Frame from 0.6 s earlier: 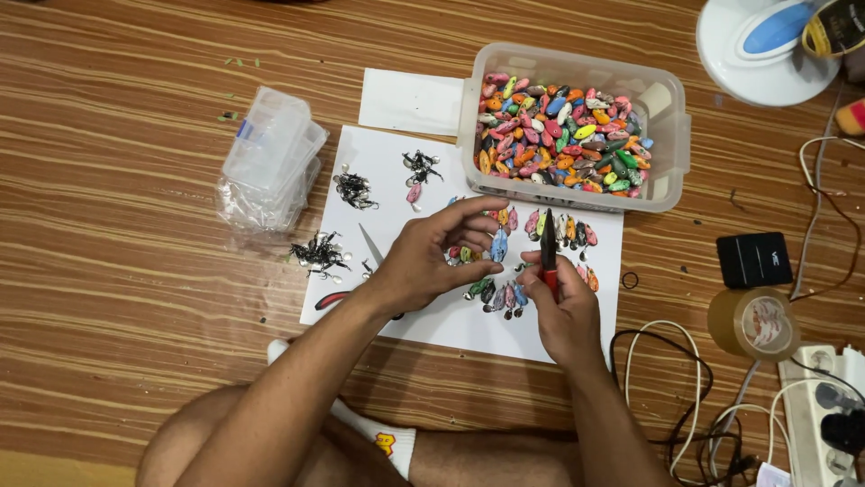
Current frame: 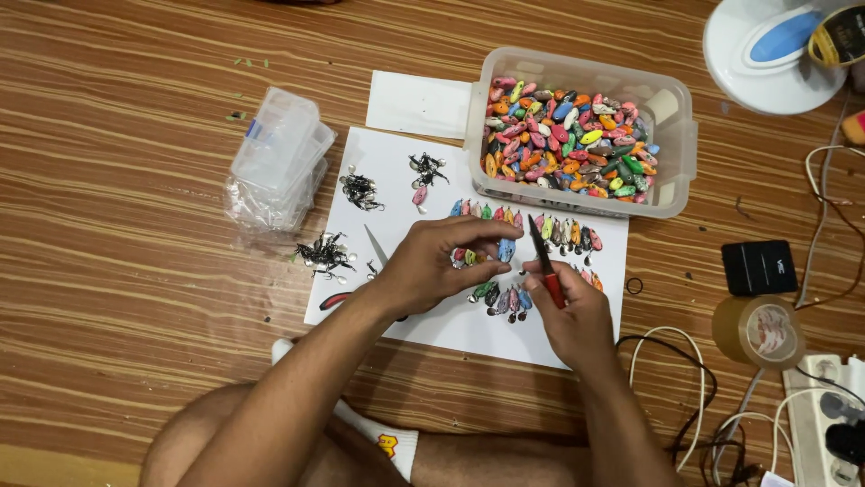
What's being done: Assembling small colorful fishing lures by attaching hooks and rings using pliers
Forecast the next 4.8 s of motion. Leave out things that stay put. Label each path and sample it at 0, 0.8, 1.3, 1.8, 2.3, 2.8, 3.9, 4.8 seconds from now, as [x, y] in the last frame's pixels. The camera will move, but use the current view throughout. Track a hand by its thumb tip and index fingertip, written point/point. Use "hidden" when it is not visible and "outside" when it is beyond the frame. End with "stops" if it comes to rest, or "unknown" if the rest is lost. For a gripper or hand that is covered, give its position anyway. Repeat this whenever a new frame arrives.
red-handled needle-nose pliers: [547, 266] [550, 299] [551, 299] [551, 302] [540, 288] [538, 285] [583, 291] [597, 287]
light blue fishing lure: [506, 249] [502, 283] [497, 283] [502, 287] [490, 272] [492, 265] [521, 259] [524, 264]
left hand: [500, 273]/[516, 231] [506, 293]/[510, 267] [506, 293]/[499, 275] [510, 296]/[504, 279] [495, 277]/[486, 266] [494, 273]/[495, 253] [518, 272]/[527, 240] [519, 274]/[532, 253]
right hand: [534, 286]/[526, 270] [550, 309]/[539, 288] [551, 310]/[539, 287] [547, 313]/[551, 303] [542, 278]/[550, 280] [531, 287]/[539, 282] [525, 279]/[531, 259] [533, 280]/[539, 266]

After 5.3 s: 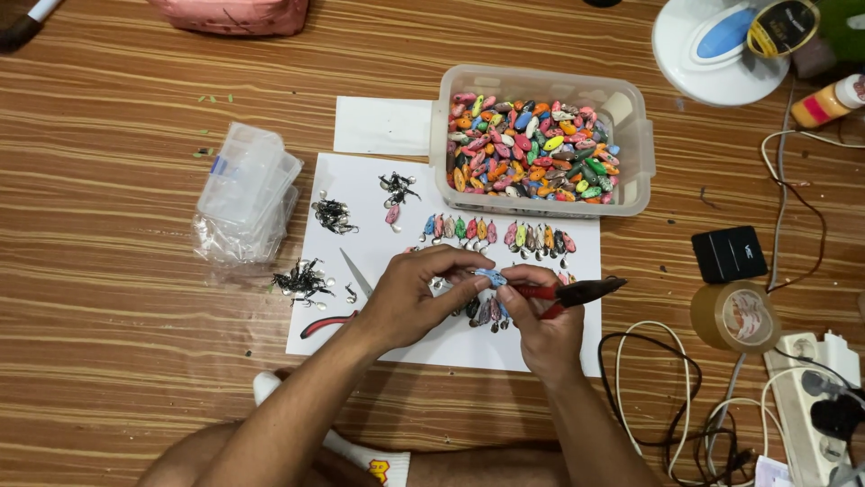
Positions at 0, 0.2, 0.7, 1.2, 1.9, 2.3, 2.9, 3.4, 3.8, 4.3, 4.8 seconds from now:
red-handled needle-nose pliers: [562, 294] [562, 294] [536, 317] [536, 317] [527, 311] [538, 307] [529, 264] [514, 252] [505, 246] [432, 276] [422, 288]
light blue fishing lure: [491, 277] [492, 278] [489, 279] [484, 273] [484, 273] [474, 258] [471, 258] [471, 250] [468, 244] [441, 228] [415, 257]
left hand: [481, 287]/[490, 263] [483, 287]/[489, 264] [479, 280]/[483, 263] [472, 272]/[479, 255] [471, 272]/[482, 253] [462, 258]/[472, 237] [471, 283]/[475, 236] [466, 274]/[466, 211] [463, 268]/[469, 222] [442, 249]/[437, 208] [412, 250]/[412, 224]
right hand: [503, 292]/[508, 278] [504, 293]/[508, 280] [487, 300]/[493, 271] [488, 299]/[494, 275] [484, 301]/[490, 266] [501, 291]/[497, 279] [516, 297]/[510, 271] [499, 298]/[514, 252] [490, 290]/[516, 244] [433, 305]/[442, 271] [426, 315]/[431, 284]

